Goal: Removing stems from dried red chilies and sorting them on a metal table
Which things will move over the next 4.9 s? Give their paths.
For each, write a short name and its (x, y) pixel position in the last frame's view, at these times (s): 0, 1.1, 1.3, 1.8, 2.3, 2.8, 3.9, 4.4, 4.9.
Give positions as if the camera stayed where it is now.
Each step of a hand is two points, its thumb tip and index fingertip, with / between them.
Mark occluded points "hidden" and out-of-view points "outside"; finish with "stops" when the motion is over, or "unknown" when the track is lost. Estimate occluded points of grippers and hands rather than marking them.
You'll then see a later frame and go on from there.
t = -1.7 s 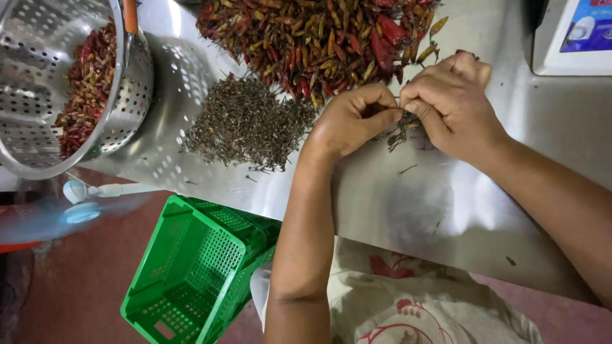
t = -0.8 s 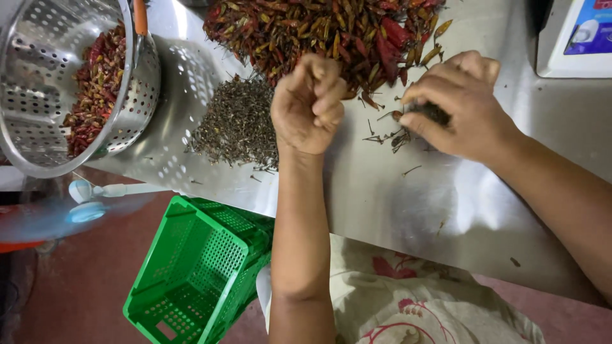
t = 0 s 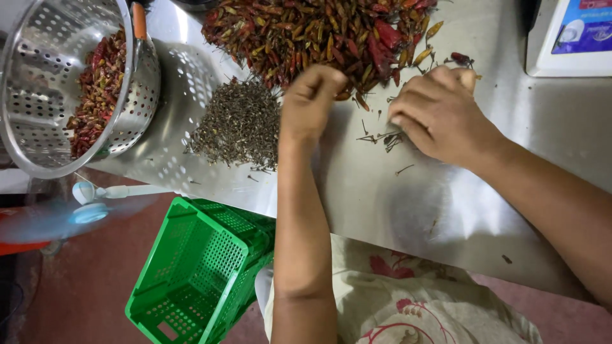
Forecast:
small yellow chili: (422, 56) (422, 56) (422, 56) (422, 56) (422, 56) (413, 75) hidden (319, 77) hidden
small dark red chili: (461, 58) (461, 58) (461, 58) (461, 58) hidden hidden hidden hidden (445, 57)
left hand: (338, 75)/(344, 80) (385, 91)/(392, 90) (399, 84)/(397, 95) (419, 110)/(411, 112) (323, 63)/(343, 72) (350, 58)/(366, 64) (404, 78)/(405, 87) (327, 57)/(344, 68) (348, 56)/(362, 67)
right hand: (392, 122)/(394, 123) (421, 81)/(418, 83) (423, 82)/(420, 83) (430, 88)/(423, 97) (474, 66)/(445, 35) (425, 77)/(421, 75) (410, 79)/(413, 77) (449, 57)/(441, 44) (455, 57)/(450, 59)

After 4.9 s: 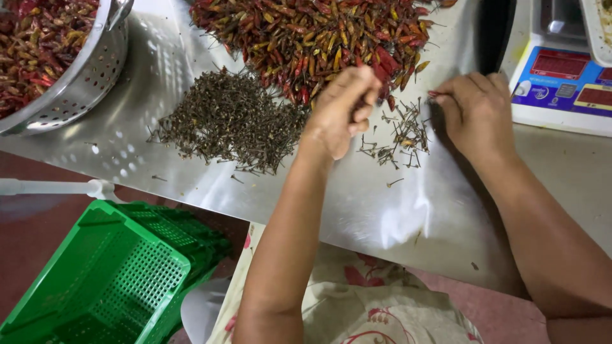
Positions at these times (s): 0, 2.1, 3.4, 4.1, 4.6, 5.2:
left hand: (366, 73)/(374, 86) (213, 80)/(231, 77) (359, 118)/(366, 103) (354, 127)/(364, 112) (361, 99)/(370, 88) (316, 57)/(369, 66)
right hand: (442, 95)/(439, 96) (400, 102)/(400, 101) (410, 115)/(391, 112) (395, 121)/(390, 113) (390, 125)/(388, 120) (381, 136)/(382, 129)

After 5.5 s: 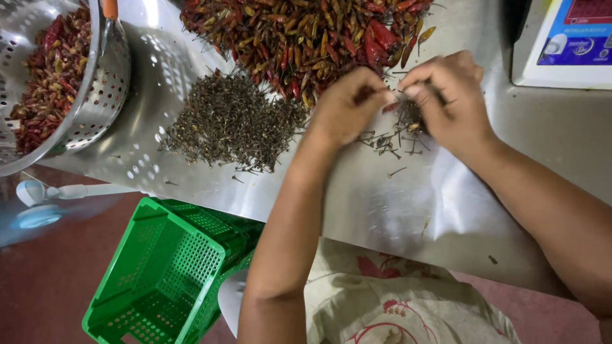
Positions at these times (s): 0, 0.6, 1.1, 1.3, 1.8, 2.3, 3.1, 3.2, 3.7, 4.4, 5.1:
left hand: (390, 97)/(382, 97) (385, 84)/(390, 88) (393, 95)/(396, 91) (331, 64)/(330, 67) (364, 99)/(362, 100) (394, 82)/(393, 84) (334, 63)/(336, 65) (340, 60)/(338, 68) (368, 51)/(356, 52) (359, 49)/(386, 28) (387, 55)/(396, 15)
right hand: (409, 84)/(405, 88) (446, 57)/(439, 58) (444, 59)/(437, 59) (436, 62)/(429, 64) (424, 69)/(416, 73) (396, 96)/(403, 102) (402, 91)/(406, 98) (399, 91)/(402, 95) (410, 81)/(407, 87) (416, 77)/(409, 80) (421, 73)/(416, 76)

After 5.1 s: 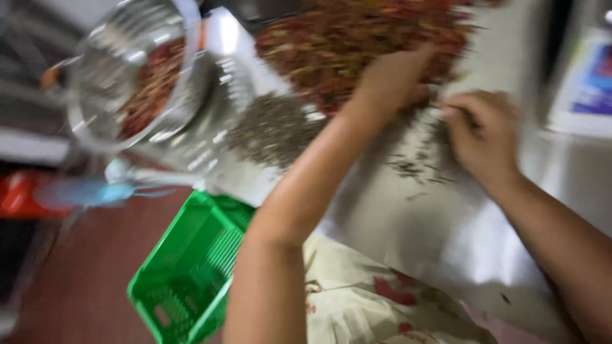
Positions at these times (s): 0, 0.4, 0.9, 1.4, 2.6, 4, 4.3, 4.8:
large red chili: hidden (324, 73) (106, 68) hidden hidden hidden hidden hidden
plump red chili: hidden hidden hidden hidden hidden (301, 77) (136, 55) hidden
left hand: (421, 88)/(431, 54) (314, 52)/(323, 76) (118, 64)/(117, 60) (175, 63)/(162, 53) (380, 114)/(404, 97) (290, 98)/(296, 73) (135, 78)/(128, 64) (317, 114)/(342, 118)

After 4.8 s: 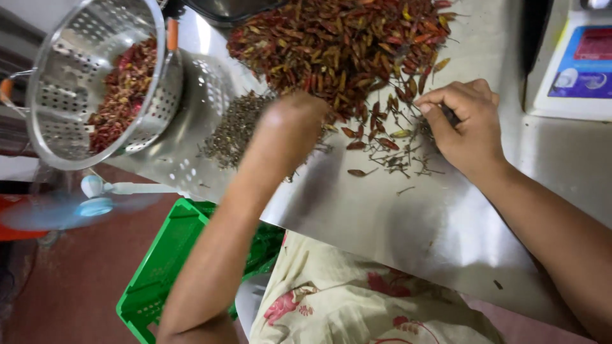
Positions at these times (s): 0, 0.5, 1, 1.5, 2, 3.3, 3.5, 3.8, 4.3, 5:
yellow-green chili: (400, 135) (400, 135) (400, 133) (400, 132) (400, 131) (336, 110) hidden hidden hidden hidden
small reddish-brown chili: (357, 173) (378, 145) (402, 113) (408, 125) hidden hidden hidden hidden hidden hidden
left hand: (301, 115)/(327, 117) (358, 142)/(356, 141) (407, 119)/(410, 113) (399, 126)/(399, 128) (367, 107)/(365, 116) (350, 113)/(352, 104) (350, 99)/(347, 105) (356, 101)/(355, 107) (367, 107)/(367, 108) (402, 128)/(400, 133)
right hand: (425, 104)/(418, 107) (419, 109)/(412, 109) (409, 114)/(411, 115) (419, 117)/(422, 127) (410, 132)/(406, 127) (398, 137)/(403, 128) (389, 144)/(400, 131) (395, 144)/(385, 131) (410, 119)/(409, 123) (407, 124)/(414, 130)

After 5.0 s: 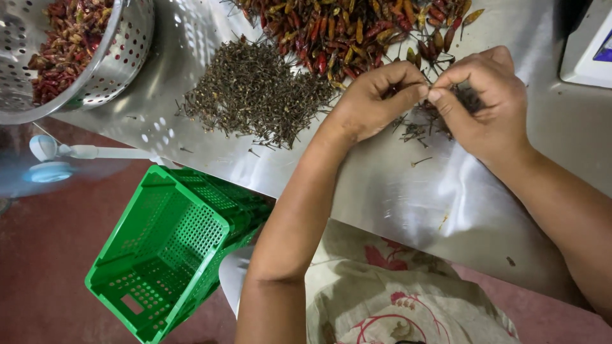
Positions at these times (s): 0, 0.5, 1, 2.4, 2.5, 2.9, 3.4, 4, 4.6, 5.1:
small orange-red chili: hidden hidden hidden hidden hidden hidden (342, 102) (342, 102) (357, 82) (371, 65)
left hand: (426, 90)/(422, 96) (425, 86)/(422, 98) (426, 113)/(407, 115) (396, 51)/(405, 61) (392, 52)/(402, 54) (400, 60)/(399, 64) (366, 50)/(378, 47) (335, 37)/(349, 16) (353, 30)/(370, 48) (381, 56)/(381, 59)
right hand: (430, 86)/(438, 94) (440, 89)/(443, 95) (429, 112)/(436, 120) (424, 40)/(429, 33) (420, 46)/(423, 42) (412, 58)/(416, 59) (401, 68)/(398, 69) (391, 76)/(375, 73) (393, 66)/(393, 66) (396, 62)/(399, 61)

